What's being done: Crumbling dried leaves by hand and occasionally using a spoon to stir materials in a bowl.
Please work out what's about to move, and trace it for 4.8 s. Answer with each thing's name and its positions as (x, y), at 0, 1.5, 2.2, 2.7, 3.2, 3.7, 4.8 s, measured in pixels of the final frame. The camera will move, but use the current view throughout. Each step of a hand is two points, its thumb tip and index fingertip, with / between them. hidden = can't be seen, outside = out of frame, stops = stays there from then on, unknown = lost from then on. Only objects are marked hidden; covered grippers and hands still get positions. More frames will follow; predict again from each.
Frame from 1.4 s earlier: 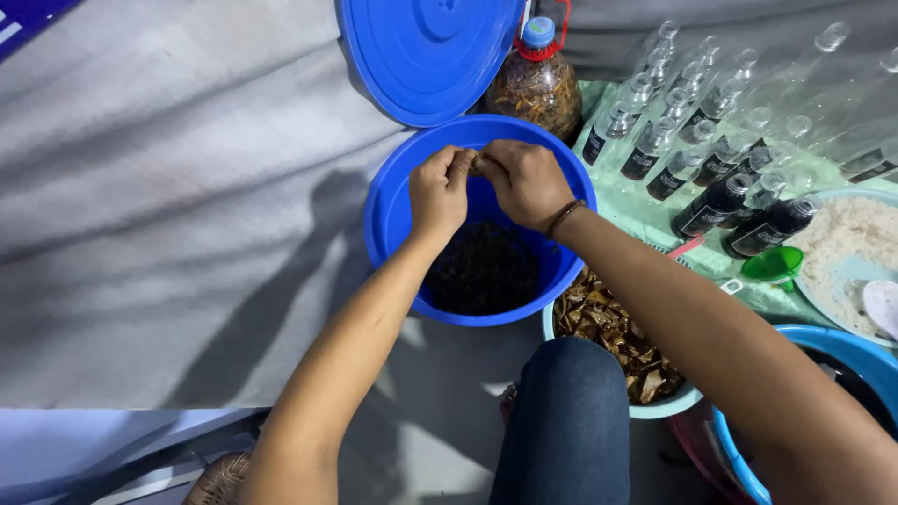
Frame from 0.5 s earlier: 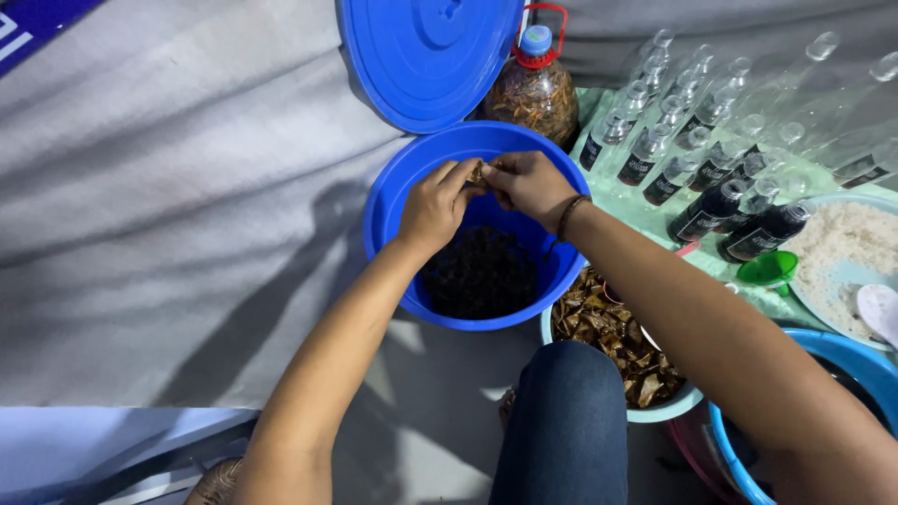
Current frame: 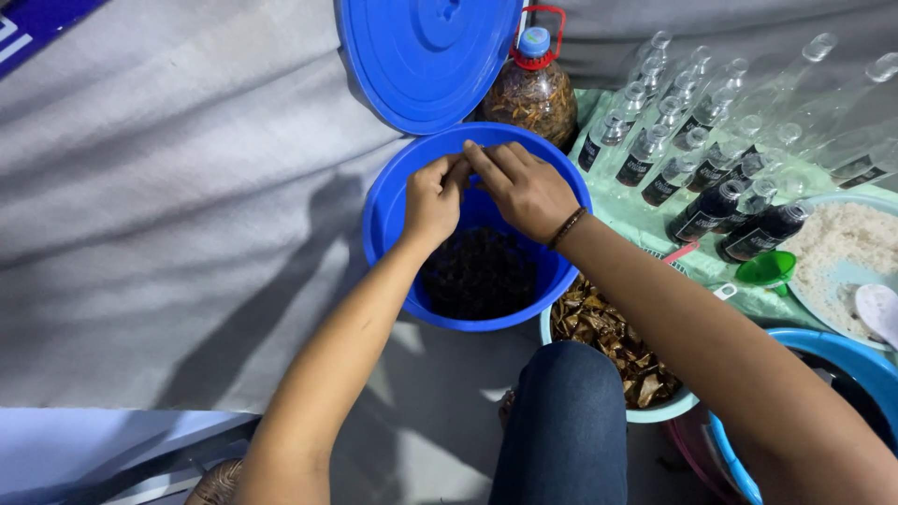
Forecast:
left hand: (466, 164)/(476, 170) (481, 169)/(484, 152) (457, 168)/(470, 181) (479, 170)/(481, 145) (464, 159)/(473, 161) (469, 161)/(468, 176) (468, 162)/(480, 173)
right hand: (475, 177)/(465, 141) (487, 160)/(485, 143) (471, 173)/(485, 182) (483, 168)/(485, 148) (479, 160)/(477, 122) (475, 181)/(487, 194) (477, 179)/(477, 158)

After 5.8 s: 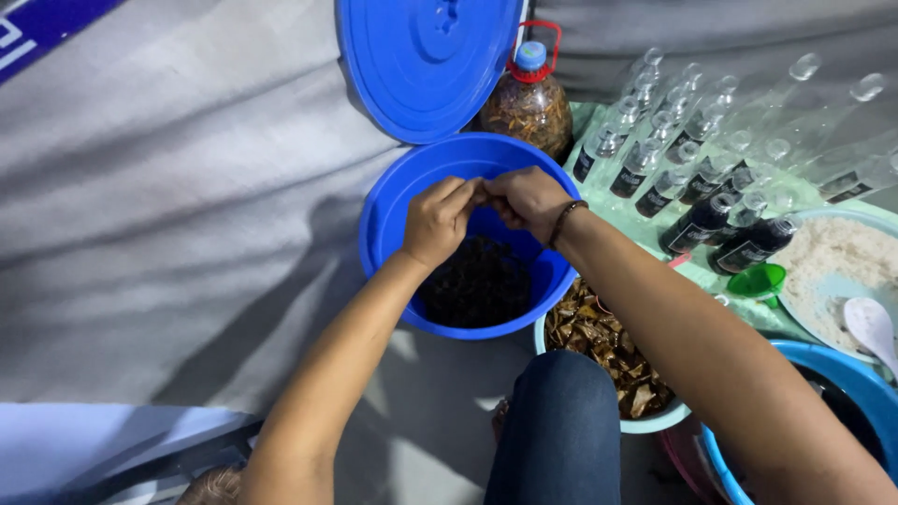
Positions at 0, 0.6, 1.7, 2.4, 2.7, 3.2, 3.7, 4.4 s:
left hand: (476, 191)/(485, 183) (460, 186)/(462, 175) (470, 203)/(460, 186) (542, 268)/(543, 247) (662, 339)/(673, 325) (676, 335)/(673, 320) (680, 340)/(681, 327) (662, 346)/(666, 335)
right hand: (484, 183)/(488, 201) (474, 193)/(474, 179) (535, 211)/(533, 198) (831, 470)/(809, 447) outside outside outside outside

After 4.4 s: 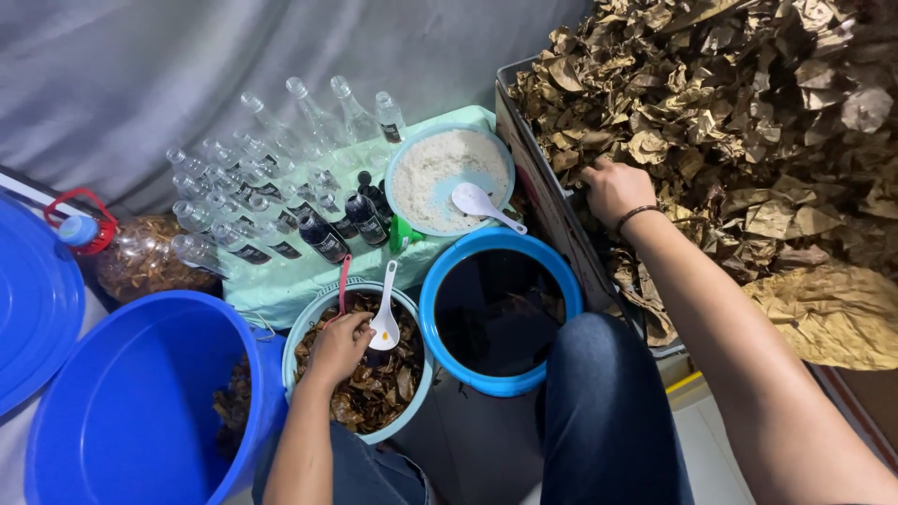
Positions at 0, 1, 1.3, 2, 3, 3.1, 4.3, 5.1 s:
bunch of dried brown leaf pieces: hidden (562, 182) (501, 243) (482, 286) (550, 267) (564, 274) (592, 289) (603, 283)
curled yellow-brown dried leaf: hidden hidden hidden hidden hidden hidden (768, 213) (795, 222)
left hand: (369, 333)/(370, 320) (417, 301)/(419, 281) (503, 250)/(513, 249) (484, 289)/(492, 287) (551, 268)/(554, 264) (565, 273)/(571, 268) (590, 294)/(593, 297) (600, 289)/(606, 291)
right hand: (593, 185)/(592, 180) (560, 190)/(564, 178) (514, 259)/(515, 250) (573, 188)/(566, 182) (571, 266)/(560, 258) (577, 278)/(574, 260) (770, 224)/(793, 213) (808, 228)/(810, 207)

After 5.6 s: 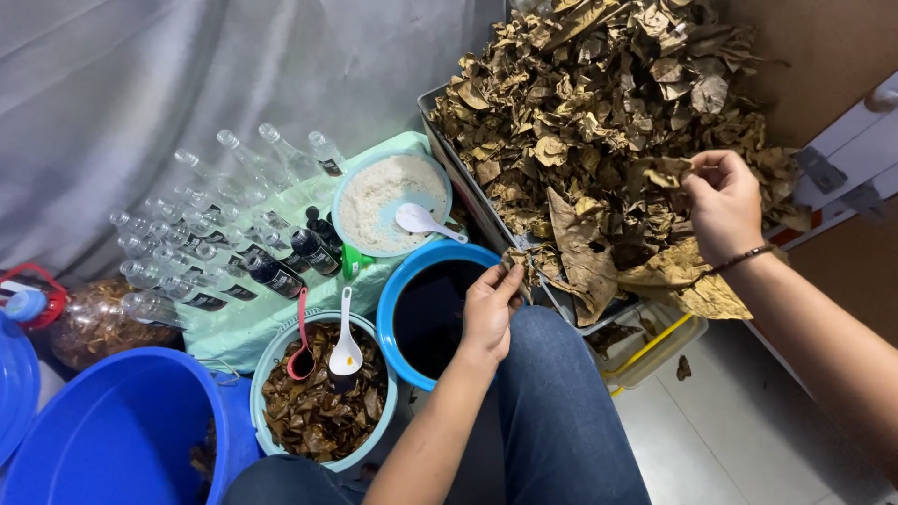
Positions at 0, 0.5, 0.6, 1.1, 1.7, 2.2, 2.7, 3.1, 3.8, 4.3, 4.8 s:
bunch of dried brown leaf pieces: (516, 262) (519, 264) (517, 264) (514, 262) (519, 262) (521, 263) (520, 263) (521, 264) (523, 250) (538, 244) (507, 244)
curled yellow-brown dried leaf: (661, 174) (608, 170) (605, 165) (605, 165) (605, 165) (605, 165) (605, 165) (605, 165) hidden hidden hidden
left hand: (517, 271)/(523, 271) (518, 272)/(523, 272) (518, 272)/(523, 271) (515, 270)/(521, 269) (521, 270)/(527, 271) (523, 270)/(529, 271) (527, 265)/(526, 273) (529, 265)/(528, 273) (535, 248)/(534, 253) (540, 250)/(543, 249) (492, 247)/(510, 248)
right hand: (688, 178)/(691, 163) (669, 159)/(664, 151) (656, 197)/(656, 191) (662, 196)/(668, 191) (667, 192)/(672, 191) (645, 197)/(646, 194) (637, 196)/(638, 152) (626, 187)/(632, 185) (613, 188)/(616, 169) (552, 241)/(550, 222) (519, 250)/(505, 236)

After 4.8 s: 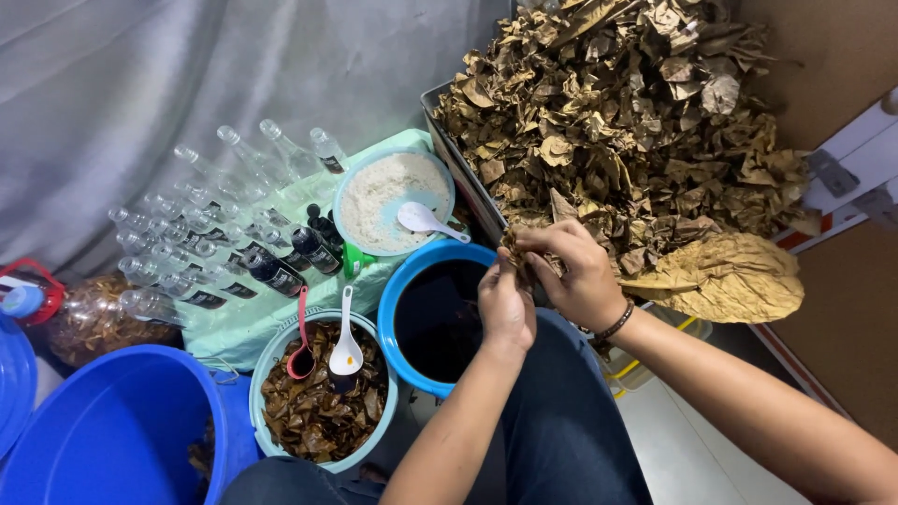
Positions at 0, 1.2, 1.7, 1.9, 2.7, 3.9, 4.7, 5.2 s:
bunch of dried brown leaf pieces: (515, 247) (454, 247) (325, 298) (279, 320) (82, 419) (32, 465) (22, 452) (25, 452)
left hand: (499, 250)/(517, 250) (473, 271)/(459, 242) (346, 309)/(335, 289) (300, 326)/(297, 311) (111, 402)/(103, 403) (49, 455)/(70, 451) outside (31, 462)/(36, 448)
right hand: (528, 253)/(514, 239) (483, 268)/(457, 235) (357, 330)/(319, 298) (301, 335)/(278, 322) (74, 431)/(48, 422) (33, 459)/(1, 455) (28, 439)/(66, 450) (34, 457)/outside

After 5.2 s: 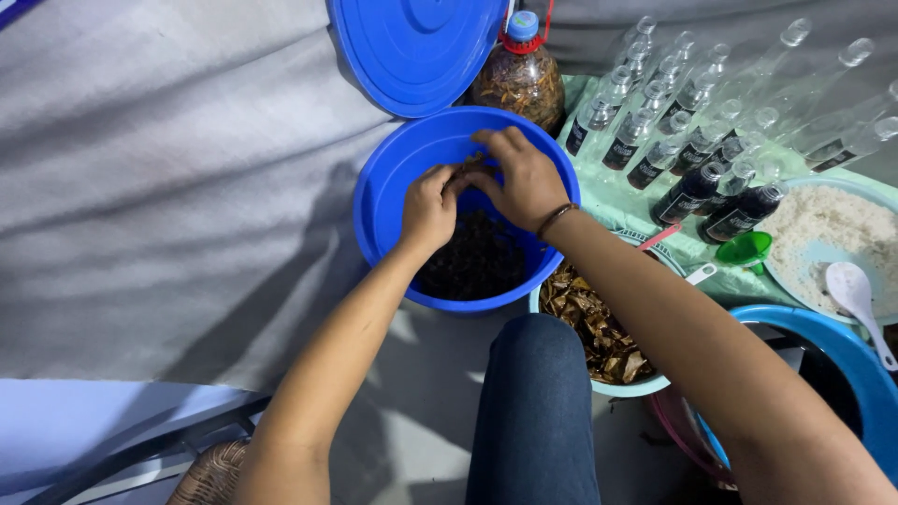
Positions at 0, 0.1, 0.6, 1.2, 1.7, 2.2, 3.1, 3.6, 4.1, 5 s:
bunch of dried brown leaf pieces: (470, 168) (460, 172) (452, 169) (476, 166) (453, 168) (454, 166) (459, 159) (471, 157) (458, 171) (448, 170)
left hand: (463, 176)/(470, 170) (462, 176)/(466, 171) (445, 162)/(462, 174) (480, 179)/(476, 145) (455, 162)/(460, 160) (457, 158)/(453, 172) (449, 168)/(444, 159) (476, 176)/(458, 140) (453, 174)/(458, 166) (449, 170)/(451, 174)
right hand: (471, 178)/(473, 138) (461, 188)/(460, 159) (459, 167)/(467, 172) (478, 157)/(485, 158) (465, 181)/(458, 149) (468, 163)/(467, 173) (475, 167)/(480, 169) (486, 182)/(472, 171) (468, 180)/(460, 169) (457, 168)/(453, 174)

